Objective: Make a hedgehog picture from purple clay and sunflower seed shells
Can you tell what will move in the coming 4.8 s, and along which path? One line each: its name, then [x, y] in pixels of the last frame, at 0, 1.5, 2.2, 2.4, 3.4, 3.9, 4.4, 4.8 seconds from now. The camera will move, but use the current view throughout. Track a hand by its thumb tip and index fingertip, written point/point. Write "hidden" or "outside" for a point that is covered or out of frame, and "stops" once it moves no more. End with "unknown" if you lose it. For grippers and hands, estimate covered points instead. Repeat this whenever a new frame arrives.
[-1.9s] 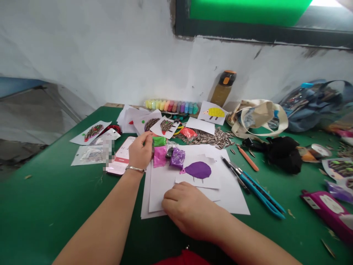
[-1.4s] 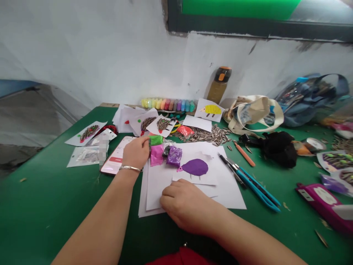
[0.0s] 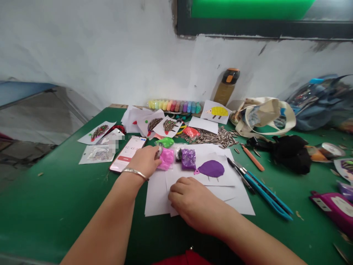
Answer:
brown clay packet: hidden [202, 166] [195, 168] [196, 169] [200, 172] stops
pink clay packet: [166, 158] [162, 150] stops
left hand: [159, 159]/[160, 154] [206, 170]/[201, 172] [205, 168]/[192, 172] [204, 169]/[197, 170] [206, 168]/[202, 168] [207, 169]/[203, 169] stops
right hand: [177, 204]/[177, 207] [206, 170]/[206, 167] [202, 170]/[202, 169] [201, 171]/[198, 171] [204, 171]/[203, 169] [204, 171]/[205, 174] [206, 172]/[211, 174] [206, 171]/[208, 170]

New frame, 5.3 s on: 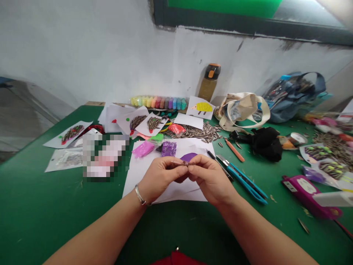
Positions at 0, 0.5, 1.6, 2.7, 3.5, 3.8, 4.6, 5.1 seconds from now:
brown clay packet: [182, 172] [182, 174] [182, 180] [166, 168] [167, 168] [167, 169] [169, 171] [170, 171]
left hand: [191, 168]/[188, 171] [192, 169]/[190, 175] [188, 184]/[182, 189] [177, 163]/[170, 171] [179, 162]/[172, 171] [179, 162]/[173, 168] [180, 163]/[174, 170] [181, 164]/[174, 173]
right hand: [188, 168]/[192, 167] [189, 165]/[192, 168] [196, 182]/[190, 187] [190, 169]/[187, 164] [195, 157]/[197, 167] [196, 160]/[196, 161] [203, 164]/[197, 164] [199, 169]/[193, 172]

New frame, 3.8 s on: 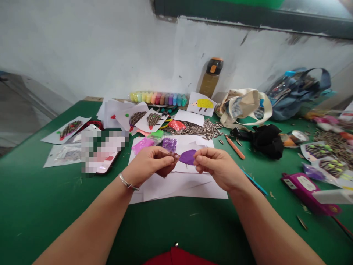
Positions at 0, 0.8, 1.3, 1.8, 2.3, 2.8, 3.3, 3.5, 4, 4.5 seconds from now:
brown clay packet: [167, 165] [169, 167] [170, 167] [170, 168] [170, 168] [170, 168] [170, 168] [170, 168] [170, 169] [175, 177]
left hand: [179, 159]/[173, 165] [180, 160]/[174, 166] [182, 160]/[174, 170] [183, 161]/[176, 170] [183, 161]/[175, 171] [184, 161]/[175, 170] [184, 160]/[175, 170] [184, 160]/[175, 171] [183, 161]/[175, 172] [188, 169]/[182, 176]
right hand: [196, 157]/[196, 158] [203, 161]/[198, 160] [199, 165]/[192, 169] [199, 163]/[195, 167] [204, 172]/[194, 170] [204, 173]/[193, 174] [205, 174]/[193, 174] [206, 173]/[194, 172] [204, 165]/[192, 161] [182, 170]/[184, 166]

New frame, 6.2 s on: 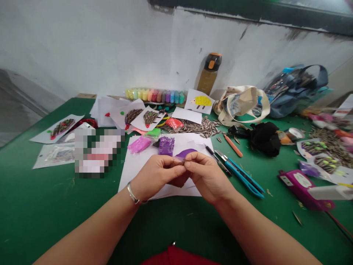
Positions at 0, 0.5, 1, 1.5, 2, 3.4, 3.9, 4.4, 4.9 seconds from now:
brown clay packet: [179, 177] [179, 178] [181, 177] [179, 181] [178, 179] [156, 153] stops
left hand: [190, 169]/[188, 176] [190, 168]/[185, 180] [191, 168]/[188, 177] [191, 172]/[183, 183] [189, 166]/[183, 182] [161, 139]/[153, 159] [160, 140]/[157, 155] [157, 140]/[153, 154] [157, 140]/[153, 153]
right hand: [185, 164]/[188, 161] [184, 164]/[187, 161] [186, 162]/[188, 160] [184, 165]/[182, 164] [186, 170]/[187, 176] [197, 150]/[190, 152] [201, 148]/[201, 152] [191, 157]/[192, 158] [196, 151]/[200, 157]

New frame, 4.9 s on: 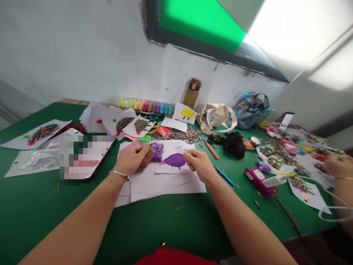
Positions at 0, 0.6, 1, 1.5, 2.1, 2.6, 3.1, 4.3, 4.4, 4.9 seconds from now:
right hand: [183, 155]/[186, 160] [188, 154]/[188, 160] [187, 157]/[187, 158] [192, 153]/[192, 159] [180, 167]/[180, 171] [184, 166]/[180, 169] [189, 174]/[180, 170] stops

